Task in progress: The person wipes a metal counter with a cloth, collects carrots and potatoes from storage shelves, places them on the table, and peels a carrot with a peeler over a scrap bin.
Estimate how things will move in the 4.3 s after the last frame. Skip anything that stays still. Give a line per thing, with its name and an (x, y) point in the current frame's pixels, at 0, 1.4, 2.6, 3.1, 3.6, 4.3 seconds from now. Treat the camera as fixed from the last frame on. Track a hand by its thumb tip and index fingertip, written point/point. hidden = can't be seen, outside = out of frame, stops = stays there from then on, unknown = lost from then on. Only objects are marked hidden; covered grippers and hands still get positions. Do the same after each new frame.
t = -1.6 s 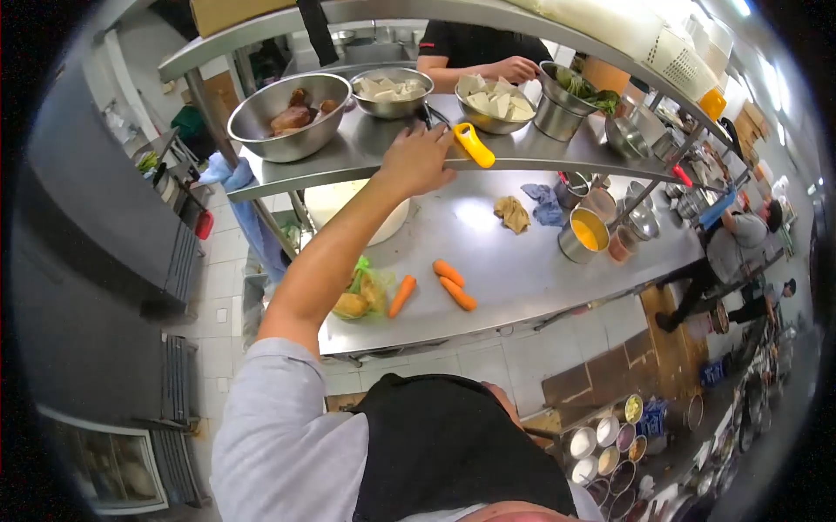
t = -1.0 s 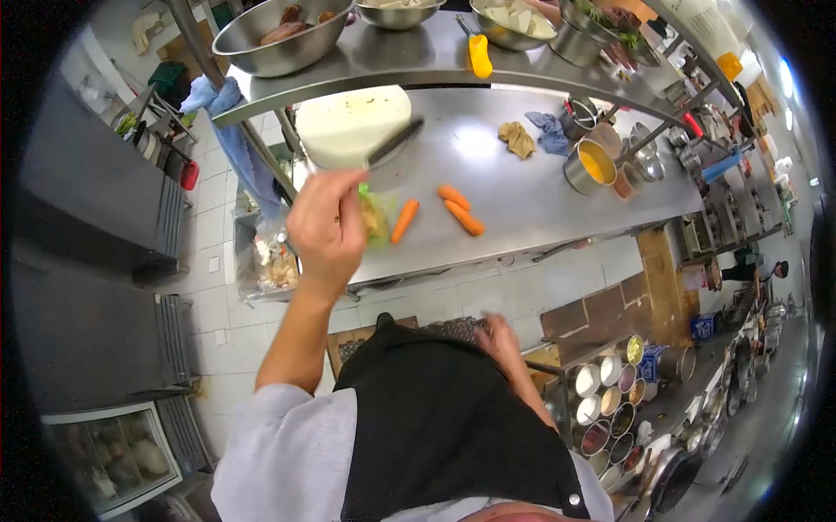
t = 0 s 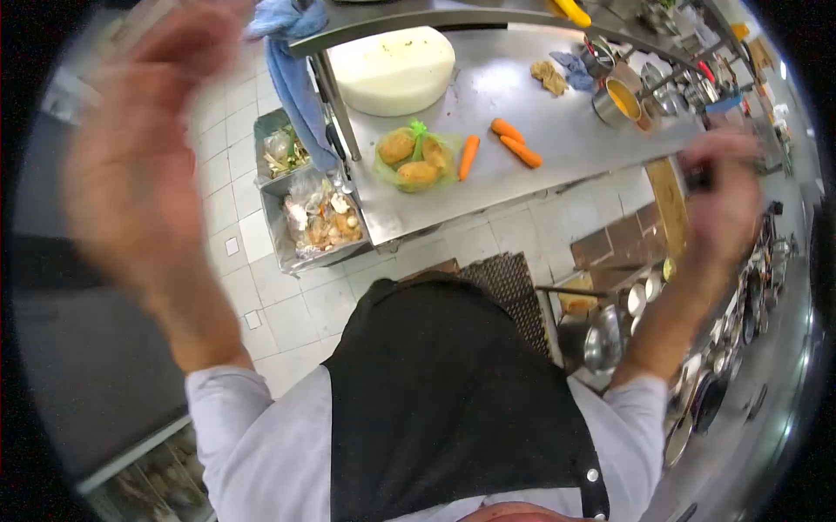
black-handled peeler: (699, 175) (491, 163) (498, 145) stops
long black-handled knife: hidden hidden (559, 227) (508, 223) (246, 261) (311, 251)
tapered carrot: (469, 157) (469, 157) (474, 143) (445, 203) (278, 255) (258, 254)
left hand: (190, 131)/(223, 70) (336, 138)/(332, 135) (486, 156)/(478, 142) (460, 204)/(452, 196) (283, 255)/(283, 250) (257, 257)/(250, 250)
right hand: (685, 161)/(692, 160) (508, 178)/(511, 170) (553, 252)/(551, 253) (517, 255)/(525, 263) (286, 268)/(320, 258) (327, 260)/(360, 273)

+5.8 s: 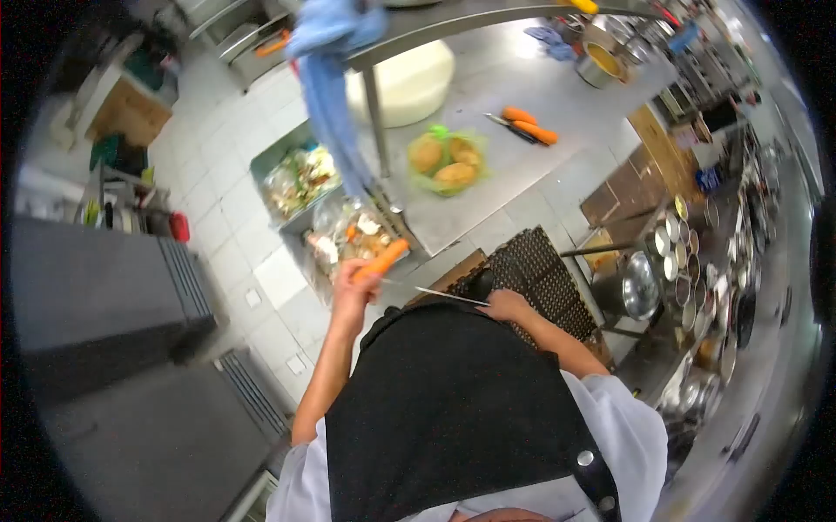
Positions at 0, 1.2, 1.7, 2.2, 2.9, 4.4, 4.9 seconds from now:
long black-handled knife: (444, 295) (603, 255) (370, 268) (304, 314) (490, 292) (337, 252) (408, 289)
tapered carrot: (381, 261) (486, 134) stops
long carrot: (536, 132) (576, 158) (400, 249) (336, 291) (430, 248) (366, 271) (321, 285)
left hand: (372, 273)/(369, 266) (585, 166)/(581, 147) (410, 261)/(397, 247) (343, 302)/(329, 296) (436, 258)/(428, 238) (354, 270)/(350, 264) (311, 292)/(310, 287)
right hand: (474, 310)/(496, 310) (595, 275)/(592, 287) (435, 273)/(461, 265) (352, 311)/(378, 292) (506, 296)/(528, 312) (410, 257)/(432, 253) (436, 295)/(462, 305)

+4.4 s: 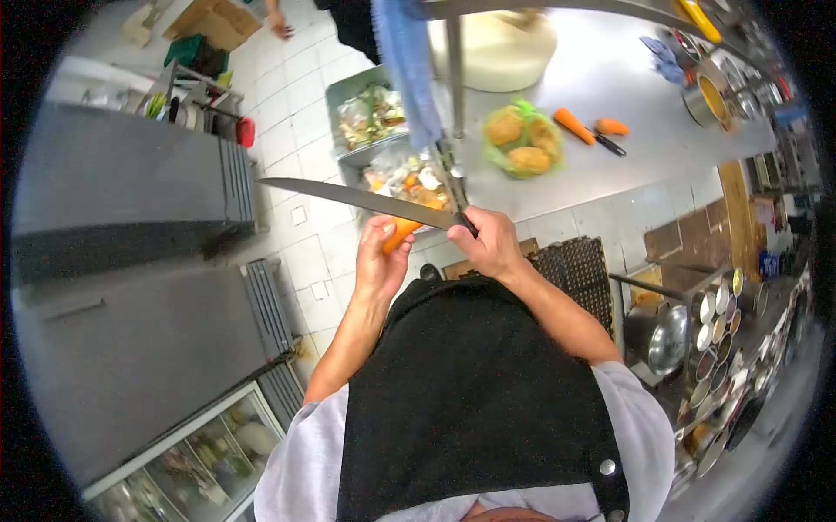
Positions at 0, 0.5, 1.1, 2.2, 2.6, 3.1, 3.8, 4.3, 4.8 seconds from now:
long black-handled knife: (376, 202) (447, 257) (569, 315) (385, 214) (398, 205) (433, 221) (341, 233) (346, 247) (389, 254)
short carrot: (610, 127) (610, 127) (610, 127) (410, 230) (367, 232) (310, 204) (364, 229) (370, 241) (402, 255)
long carrot: (404, 228) (359, 227) (597, 158) (589, 145) stops
left hand: (389, 224)/(389, 217) (343, 232)/(345, 226) (597, 155)/(598, 143) (429, 228)/(422, 222) (367, 234)/(360, 231) (292, 204)/(305, 200) (367, 243)/(368, 230) (378, 248)/(373, 243) (412, 262)/(398, 253)
right hand: (448, 231)/(475, 233) (471, 273)/(494, 291) (575, 345)/(583, 359) (446, 242)/(471, 247) (428, 240)/(446, 251) (443, 242)/(462, 263) (385, 246)/(421, 239) (395, 263)/(430, 257) (435, 265)/(455, 269)

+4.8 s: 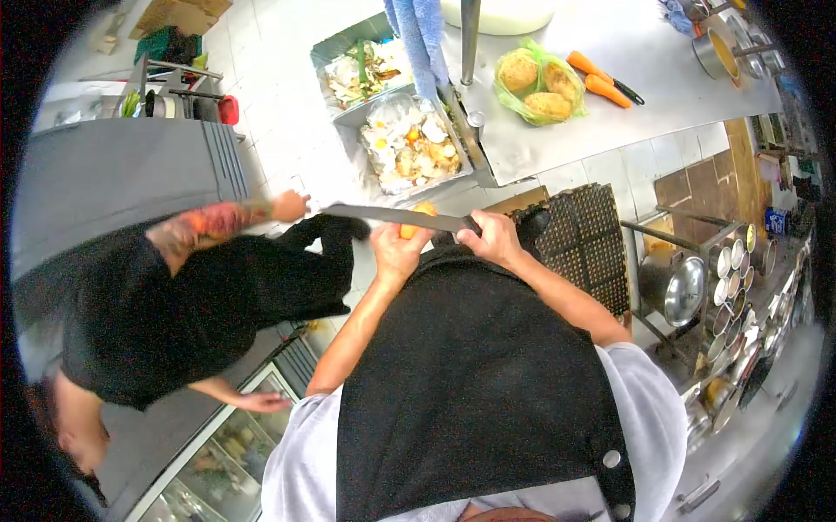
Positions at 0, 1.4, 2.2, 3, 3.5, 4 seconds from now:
black-handled peeler: (624, 90) (624, 90) (630, 83) (391, 167) (382, 197) (388, 200)
long black-handled knife: (402, 217) (675, 143) (650, 70) stops
short carrot: (418, 218) (624, 113) (475, 238) (367, 185) (368, 196) (368, 200)
left hand: (432, 225)/(415, 217) (611, 127)/(613, 112) (468, 238)/(469, 230) (355, 168)/(376, 167) (356, 183)/(372, 173) (355, 188)/(372, 181)
right hand: (457, 226)/(476, 227) (681, 194)/(683, 203) (645, 99)/(643, 93) (406, 181)/(405, 164) (392, 207)/(392, 194) (393, 209)/(397, 204)

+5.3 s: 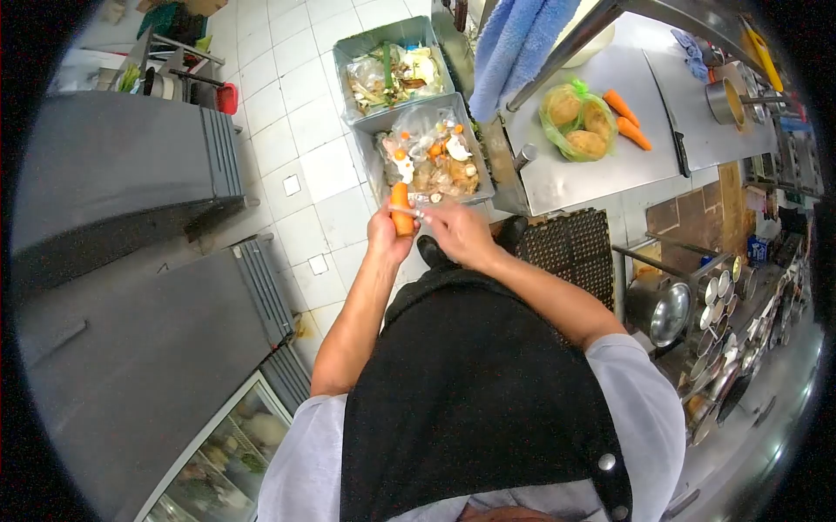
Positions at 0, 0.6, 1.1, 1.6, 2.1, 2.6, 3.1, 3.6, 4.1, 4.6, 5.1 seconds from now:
black-handled peeler: (415, 213) (422, 184) (412, 205) (420, 191) (414, 204) (423, 178) (418, 205) (423, 184) (414, 207) (425, 179) (421, 186)
short carrot: (401, 209) (400, 205) (396, 210) (392, 209) (397, 209) (403, 211) (398, 210) (416, 219) (402, 211) stops
left hand: (387, 197)/(404, 196) (385, 193)/(402, 190) (383, 196)/(400, 195) (378, 193)/(397, 193) (383, 195)/(399, 194) (388, 199)/(403, 196) (385, 195)/(402, 196) (405, 203)/(410, 201) (382, 188)/(409, 187) (387, 184)/(409, 190) (388, 182)/(408, 187)
right hand: (433, 211)/(429, 204) (432, 196)/(430, 191) (425, 207)/(423, 201) (425, 199)/(425, 196) (429, 206)/(427, 201) (431, 189)/(431, 189) (431, 209)/(430, 205) (422, 194)/(421, 185) (433, 213)/(435, 211) (435, 190)/(434, 189) (435, 194)/(437, 198)

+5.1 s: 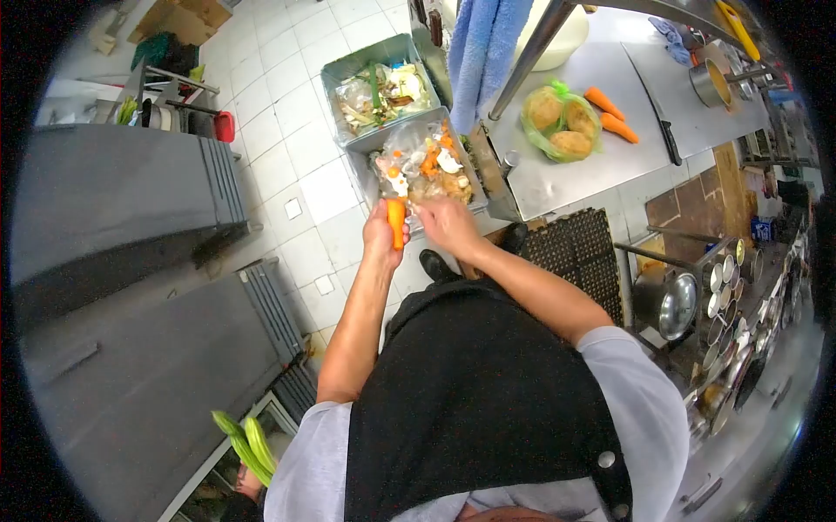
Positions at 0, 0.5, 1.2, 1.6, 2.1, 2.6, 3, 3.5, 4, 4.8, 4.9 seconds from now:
black-handled peeler: (409, 201) (409, 217) (416, 207) (409, 206) (402, 202) (412, 187) (455, 188) (627, 119) (608, 161) (401, 191) (387, 220)
short carrot: (396, 222) (396, 222) (394, 229) (392, 228) (385, 231) (392, 225) (428, 226) (581, 173) (569, 172) (544, 170) (544, 170)
long carrot: (618, 127) (618, 127) (618, 127) (618, 127) (618, 127) (618, 127) (618, 127) (618, 124) (577, 170) (387, 220) (382, 216)
left hand: (379, 200)/(399, 204) (379, 203)/(400, 206) (378, 209)/(397, 210) (373, 210)/(390, 212) (365, 215)/(386, 215) (375, 209)/(395, 205) (416, 206)/(439, 203) (580, 189)/(591, 167) (565, 175)/(559, 161) (369, 217)/(383, 215) (367, 213)/(381, 212)
right hand: (424, 208)/(426, 211) (425, 212)/(428, 217) (423, 214)/(428, 217) (417, 216)/(425, 222) (411, 209)/(420, 214) (426, 200)/(428, 200) (468, 192)/(467, 187) (633, 136)/(636, 126) (612, 172)/(610, 152) (412, 201)/(419, 206) (407, 215)/(414, 220)

